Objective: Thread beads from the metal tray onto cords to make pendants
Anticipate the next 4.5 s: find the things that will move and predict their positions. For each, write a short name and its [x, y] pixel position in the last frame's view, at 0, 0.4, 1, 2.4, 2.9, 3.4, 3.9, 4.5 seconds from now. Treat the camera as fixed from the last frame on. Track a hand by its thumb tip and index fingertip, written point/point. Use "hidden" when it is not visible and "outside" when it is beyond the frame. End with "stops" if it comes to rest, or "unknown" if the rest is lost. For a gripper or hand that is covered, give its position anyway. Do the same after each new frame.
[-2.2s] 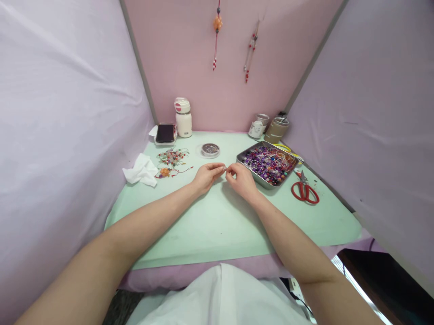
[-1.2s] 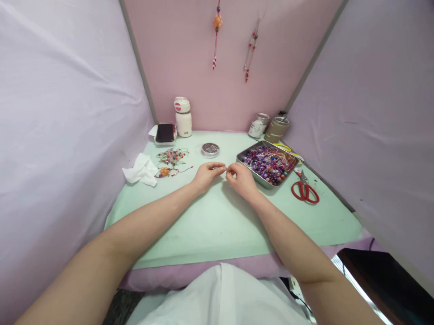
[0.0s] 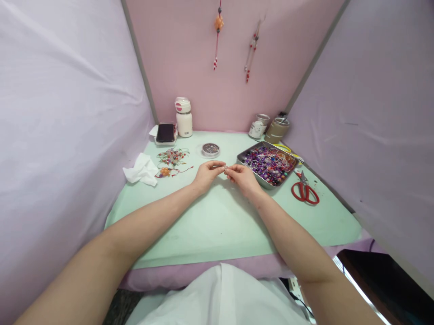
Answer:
left hand: [226, 169]/[225, 165] [226, 169]/[225, 165] [226, 166]/[225, 166] [223, 161]/[221, 164] [221, 160]/[219, 163] [222, 162]/[221, 164] [226, 166]/[224, 167] [227, 171]/[223, 164]
right hand: [224, 170]/[227, 171] [225, 169]/[234, 167] [226, 168]/[233, 167] [228, 166]/[227, 168] [229, 168]/[230, 162] [230, 166]/[230, 166] [226, 168]/[225, 171] [229, 166]/[229, 169]

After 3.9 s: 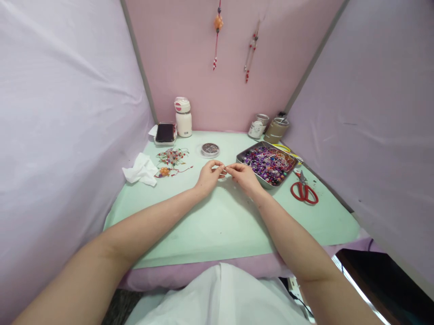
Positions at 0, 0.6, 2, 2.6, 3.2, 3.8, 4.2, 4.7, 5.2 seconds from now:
left hand: [225, 165]/[224, 166] [226, 171]/[222, 164] [231, 169]/[228, 170] [229, 166]/[224, 166] [227, 165]/[221, 163] [224, 166]/[223, 164] [225, 167]/[224, 166] [226, 167]/[224, 166] [222, 161]/[219, 159]

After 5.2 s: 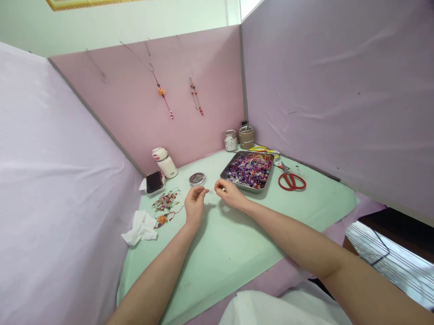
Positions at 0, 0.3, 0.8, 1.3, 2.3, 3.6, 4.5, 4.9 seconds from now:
thin clear cord with small pale bead: [211, 192] [209, 194] [212, 193] [216, 200] [210, 192] stops
left hand: [206, 190]/[203, 189] [204, 191]/[201, 189] [207, 192]/[208, 194] [213, 194]/[212, 199] [207, 191]/[205, 190] [211, 192]/[209, 192] [210, 194]/[207, 195] [208, 194]/[206, 196]
right hand: [217, 190]/[217, 191] [217, 188]/[217, 187] [219, 184]/[221, 183] [218, 193]/[221, 191] [217, 188]/[217, 190] [216, 193]/[215, 196] [213, 195]/[212, 195] [210, 196]/[211, 197]

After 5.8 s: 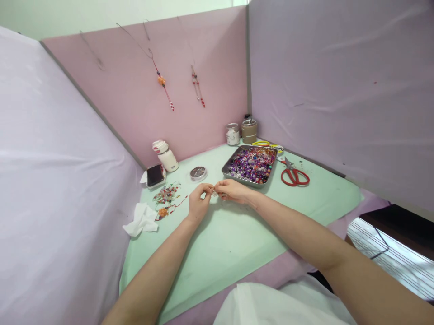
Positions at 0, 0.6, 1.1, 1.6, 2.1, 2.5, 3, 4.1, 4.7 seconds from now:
left hand: [212, 190]/[211, 194] [204, 184]/[203, 182] [208, 186]/[208, 191] [215, 185]/[215, 191] [213, 184]/[213, 183] [216, 188]/[216, 190] [213, 186]/[213, 187] [214, 188]/[210, 188] [210, 189]/[208, 189]
right hand: [215, 191]/[216, 192] [217, 182]/[221, 183] [218, 177]/[221, 177] [217, 182]/[222, 180] [217, 179]/[220, 180] [216, 183]/[216, 184] [215, 184]/[215, 186] [216, 187]/[212, 188] [215, 188]/[213, 189]

